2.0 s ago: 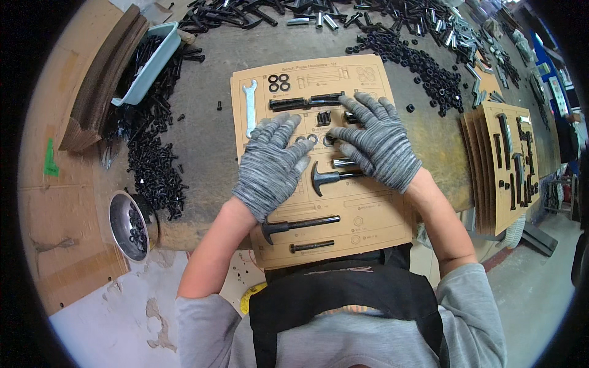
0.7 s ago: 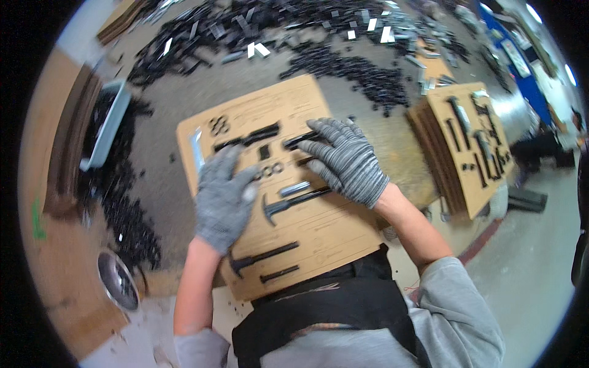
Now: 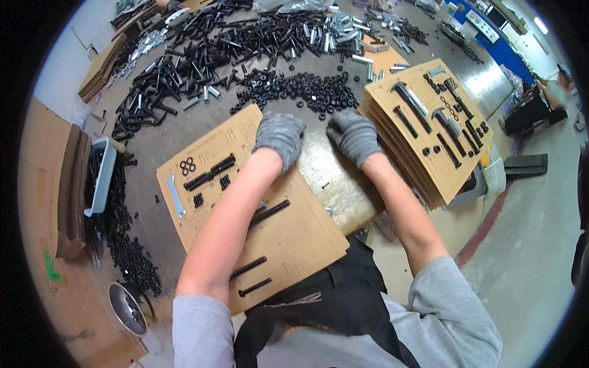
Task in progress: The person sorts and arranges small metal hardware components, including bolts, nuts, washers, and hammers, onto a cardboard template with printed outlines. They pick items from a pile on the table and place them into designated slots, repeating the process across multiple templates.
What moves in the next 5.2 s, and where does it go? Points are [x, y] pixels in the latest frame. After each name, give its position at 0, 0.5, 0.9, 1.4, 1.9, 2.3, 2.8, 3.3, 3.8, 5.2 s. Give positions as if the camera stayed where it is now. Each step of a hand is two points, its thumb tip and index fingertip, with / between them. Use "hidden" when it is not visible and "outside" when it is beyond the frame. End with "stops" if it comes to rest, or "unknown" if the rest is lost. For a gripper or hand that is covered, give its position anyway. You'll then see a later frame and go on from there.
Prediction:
silver metal sleeve: hidden hidden hidden hidden hidden hidden hidden [292, 151] [278, 238] [223, 264]
large black hex nut: [294, 171] [288, 216] [284, 253] stops
left hand: [297, 137]/[298, 129] [249, 155]/[249, 135] [175, 249]/[171, 239] [176, 257]/[172, 248] [180, 261]/[178, 255] [184, 265]/[182, 257] [159, 233]/[154, 225] [103, 183]/[105, 178] [96, 171]/[94, 167] [274, 243]/[269, 237]
right hand: [330, 128]/[333, 123] [298, 138]/[299, 133] [293, 253]/[288, 243] [300, 265]/[299, 256] [317, 74]/[319, 71] [336, 44]/[341, 34] [316, 18]/[318, 14] [318, 154]/[315, 139] [289, 239]/[282, 230] [308, 228]/[304, 214]

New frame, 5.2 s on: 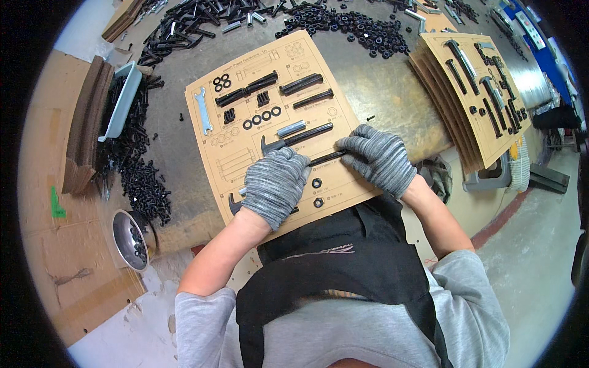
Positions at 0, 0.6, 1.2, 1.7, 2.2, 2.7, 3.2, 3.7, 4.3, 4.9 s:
silver metal sleeve: [244, 191] [250, 190] [257, 187] stops
large black hex nut: hidden hidden hidden [376, 82] [336, 110] stops
pair of black lock nuts: hidden hidden hidden hidden hidden hidden hidden [371, 66] [301, 63] [303, 63]
left hand: [307, 170]/[302, 164] [305, 168]/[297, 154] [194, 177]/[192, 172] [188, 182]/[185, 178] [190, 181]/[186, 177] [190, 182]/[187, 178] [189, 183]/[187, 179] [190, 183]/[187, 179] [190, 186]/[188, 182] [185, 183]/[185, 179]
right hand: [347, 158]/[344, 144] [378, 75]/[382, 62] [394, 64]/[398, 63] [379, 85]/[380, 77] [338, 117]/[339, 102] [383, 60]/[388, 52] [370, 70]/[371, 64] [373, 67]/[375, 62] [311, 65]/[309, 55] [355, 75]/[361, 71]

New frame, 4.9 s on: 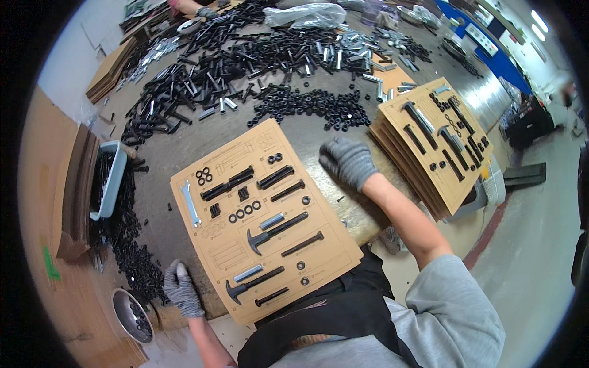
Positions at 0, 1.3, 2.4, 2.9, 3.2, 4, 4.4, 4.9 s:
pair of small black nuts: hidden [347, 168] [272, 136] stops
pair of small black nuts: hidden hidden hidden hidden hidden hidden [332, 159] [275, 187]
pair of small black nuts: hidden hidden hidden hidden hidden hidden [339, 166] [293, 189]
left hand: [180, 266]/[179, 262] [304, 138]/[299, 134] [266, 149]/[262, 134] [205, 183]/[202, 169] [201, 200]/[198, 187] [338, 155]/[340, 150] [329, 164]/[330, 157] [341, 170]/[337, 163]
right hand: [323, 156]/[329, 150] [345, 171]/[346, 166] [276, 143]/[276, 134] [326, 135]/[331, 125] [334, 157]/[334, 145] [349, 146]/[349, 141] [345, 167]/[344, 157] [351, 169]/[354, 166]

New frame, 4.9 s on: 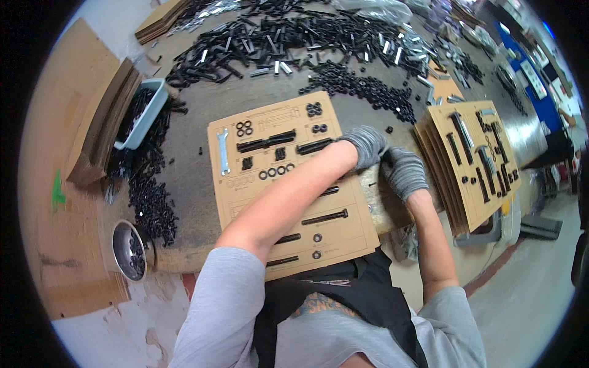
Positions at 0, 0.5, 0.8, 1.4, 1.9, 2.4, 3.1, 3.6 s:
printed cardboard hardware template: [290, 184] [290, 184] [290, 184] [290, 184] [292, 188] [292, 183] [361, 130] [367, 121]
silver metal sleeve: [264, 232] [264, 232] [264, 232] [264, 232] [264, 232] [262, 226] [306, 159] [294, 109]
long black bolt: [325, 217] [325, 217] [325, 217] [325, 217] [325, 217] [326, 217] [387, 194] [358, 165]
large black hex nut: [318, 237] [318, 237] [318, 237] [318, 237] [318, 237] [316, 238] [367, 217] [327, 163]
large black hex nut: [317, 255] [317, 255] [317, 255] [317, 255] [317, 255] [313, 254] [352, 238] [304, 167]
large black hex nut: [339, 175] [339, 175] [339, 175] [339, 175] [339, 175] [344, 178] [430, 161] [415, 175]
pair of black lock nuts: [319, 129] [319, 129] [319, 129] [319, 129] [319, 129] [329, 127] [433, 101] [458, 141]
pair of small black nuts: [310, 110] [310, 110] [310, 110] [310, 110] [310, 110] [321, 108] [436, 80] [472, 127]
pair of small black nuts: [318, 109] [318, 109] [318, 109] [318, 109] [318, 109] [328, 106] [444, 84] [478, 135]
pair of small black nuts: [310, 156] [228, 176] [235, 182] [233, 183] [233, 183] [237, 175] [310, 80] [323, 69]
pair of small black nuts: [328, 161] [256, 176] [241, 179] [248, 178] [248, 178] [252, 171] [328, 87] [344, 79]
left hand: [376, 157]/[373, 150] [229, 181]/[227, 171] [238, 186]/[236, 178] [213, 235]/[211, 232] [234, 273]/[235, 274] [231, 266]/[229, 253] [199, 193]/[213, 164] [254, 93]/[276, 82]
right hand: [385, 159]/[388, 157] [264, 176]/[264, 167] [251, 181]/[250, 172] [328, 91]/[326, 85] [327, 93]/[330, 89] [339, 107]/[337, 104] [432, 91]/[429, 87] [485, 143]/[484, 144]

